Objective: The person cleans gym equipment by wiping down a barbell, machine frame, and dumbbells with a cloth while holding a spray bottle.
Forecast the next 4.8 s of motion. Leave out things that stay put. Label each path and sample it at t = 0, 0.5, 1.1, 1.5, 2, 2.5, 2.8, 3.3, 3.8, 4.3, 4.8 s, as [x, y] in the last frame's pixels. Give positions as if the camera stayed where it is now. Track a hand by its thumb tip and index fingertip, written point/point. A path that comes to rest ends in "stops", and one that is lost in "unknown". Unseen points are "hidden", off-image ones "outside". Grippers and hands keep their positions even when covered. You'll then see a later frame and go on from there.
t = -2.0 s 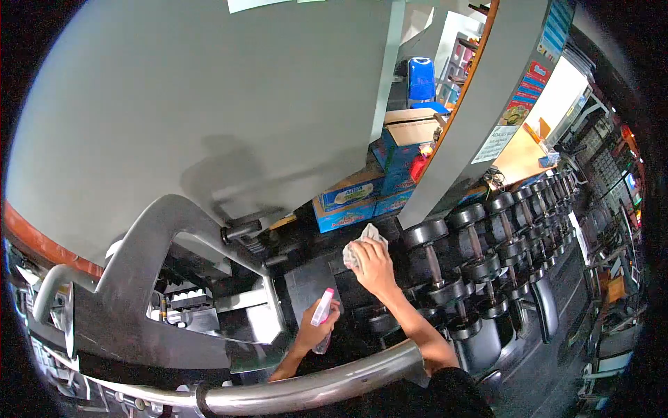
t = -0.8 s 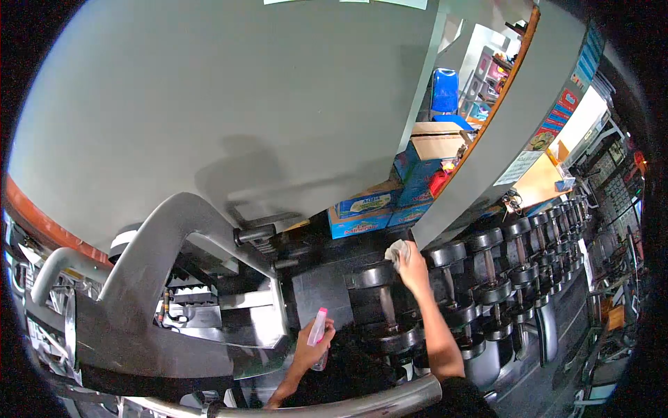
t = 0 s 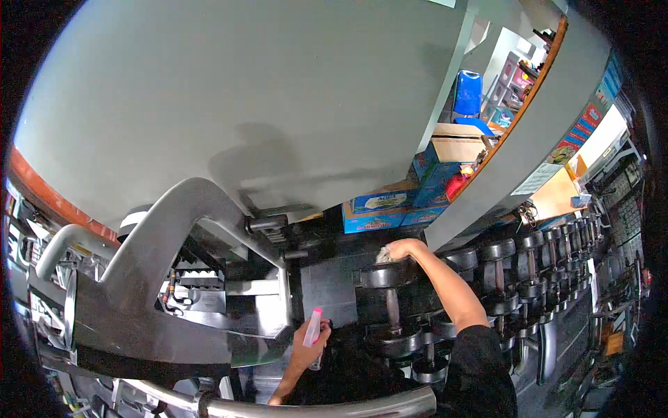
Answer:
grey cleaning cloth: [384, 255] [381, 255] [394, 251] [394, 251] [398, 262] [422, 265] [372, 271] [353, 271] [418, 294] [423, 295] [411, 288]
clear spray bottle with pink nozzle: [320, 335] [321, 334] [313, 337] [321, 338] [326, 340] [313, 346] [319, 345] [304, 353] [322, 348] [327, 346] [316, 340]
right hand: [384, 256]/[382, 255] [376, 258]/[372, 257] [396, 253]/[396, 250] [390, 253]/[393, 246] [398, 267]/[405, 253] [427, 263]/[429, 258] [367, 286]/[367, 274] [350, 291]/[348, 283] [431, 285]/[427, 278] [428, 287]/[431, 282] [417, 281]/[416, 277]

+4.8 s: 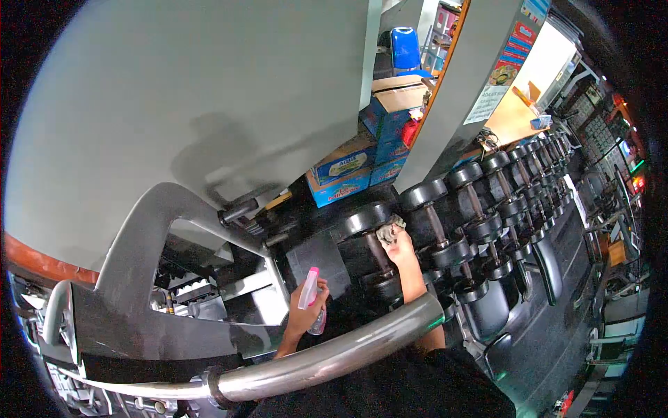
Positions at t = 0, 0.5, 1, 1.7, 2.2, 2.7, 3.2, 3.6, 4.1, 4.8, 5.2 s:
grey cleaning cloth: [389, 230] [392, 224] [344, 259] [402, 225] [388, 230] [425, 253] [382, 239] [380, 268] [356, 282] [403, 248] [390, 266]
clear spray bottle with pink nozzle: [311, 298] [313, 298] [309, 298] [318, 302] [322, 302] [347, 298] [348, 302] [327, 302] [320, 302] [319, 303] [329, 297]
left hand: [326, 289]/[323, 280] [330, 290]/[327, 281] [325, 289]/[322, 281] [333, 293]/[330, 284] [339, 294]/[337, 285] [367, 289]/[362, 283] [365, 295]/[360, 288] [343, 294]/[337, 287] [336, 293]/[331, 287] [334, 293]/[330, 288] [345, 288]/[341, 283]
right hand: [394, 221]/[391, 218] [396, 220]/[395, 212] [353, 251]/[343, 247] [412, 227]/[407, 221] [392, 228]/[392, 218] [419, 258]/[434, 241] [383, 253]/[379, 238] [384, 263]/[382, 257] [359, 284]/[351, 278] [401, 248]/[398, 240] [397, 265]/[387, 264]

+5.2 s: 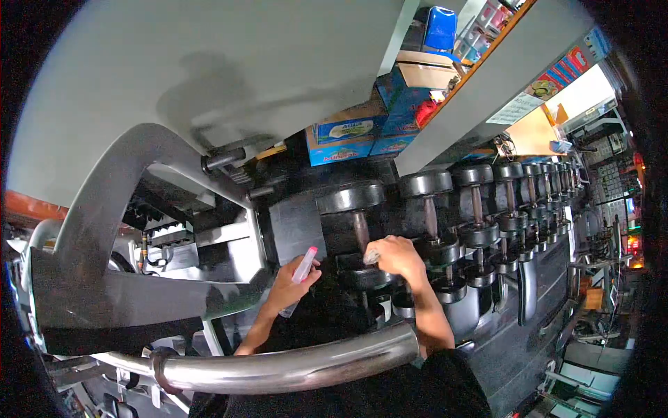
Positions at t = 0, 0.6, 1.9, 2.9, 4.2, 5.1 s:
grey cleaning cloth: [373, 255] [341, 258] [377, 252] [336, 260] [340, 362] [411, 296]
clear spray bottle with pink nozzle: [300, 277] [303, 280] [300, 276] [281, 291] [291, 404] [351, 368]
left hand: [319, 271]/[316, 264] [323, 274]/[319, 267] [319, 270]/[316, 264] [300, 286]/[297, 278] [308, 399]/[304, 392] [369, 359]/[366, 352]
right hand: [381, 256]/[369, 252] [350, 257]/[340, 250] [375, 245]/[380, 232] [333, 269]/[329, 261] [362, 355]/[345, 350] [408, 298]/[415, 285]

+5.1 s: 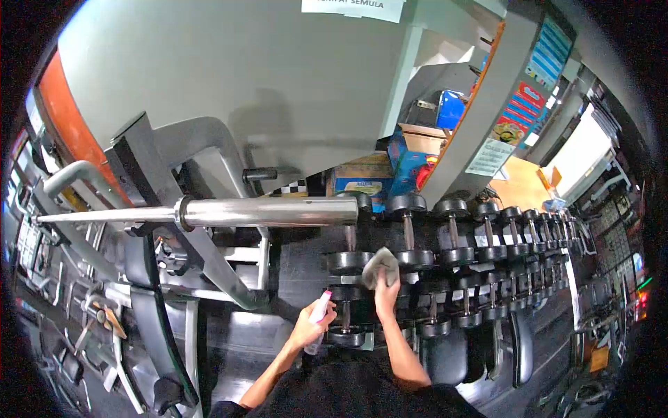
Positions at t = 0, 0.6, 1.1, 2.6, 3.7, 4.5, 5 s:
grey cleaning cloth: [380, 268] [324, 258] [345, 255] [327, 255] [364, 294] [359, 294] [349, 283]
left hand: [335, 311]/[333, 306] [320, 311]/[316, 305] [321, 309]/[318, 304] [340, 308]/[336, 299] [330, 310]/[328, 304] [335, 308]/[331, 302] [321, 306]/[317, 300]
right hand: [377, 269]/[383, 258] [323, 274]/[320, 263] [348, 265]/[340, 253] [319, 274]/[319, 266] [376, 284]/[366, 282] [373, 282]/[361, 282] [362, 274]/[355, 271]

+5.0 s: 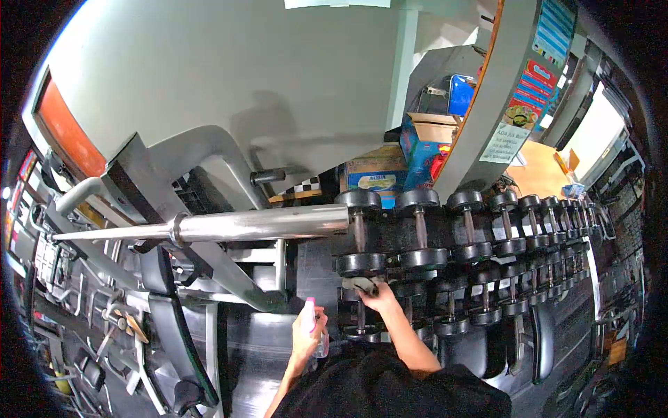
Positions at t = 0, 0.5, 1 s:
grey cleaning cloth: [360, 285] [358, 300] [358, 290]
left hand: [325, 314]/[321, 307] [337, 312]/[335, 304] [318, 308]/[314, 299]
right hand: [373, 276]/[366, 272] [367, 286]/[355, 284] [376, 278]/[361, 277]

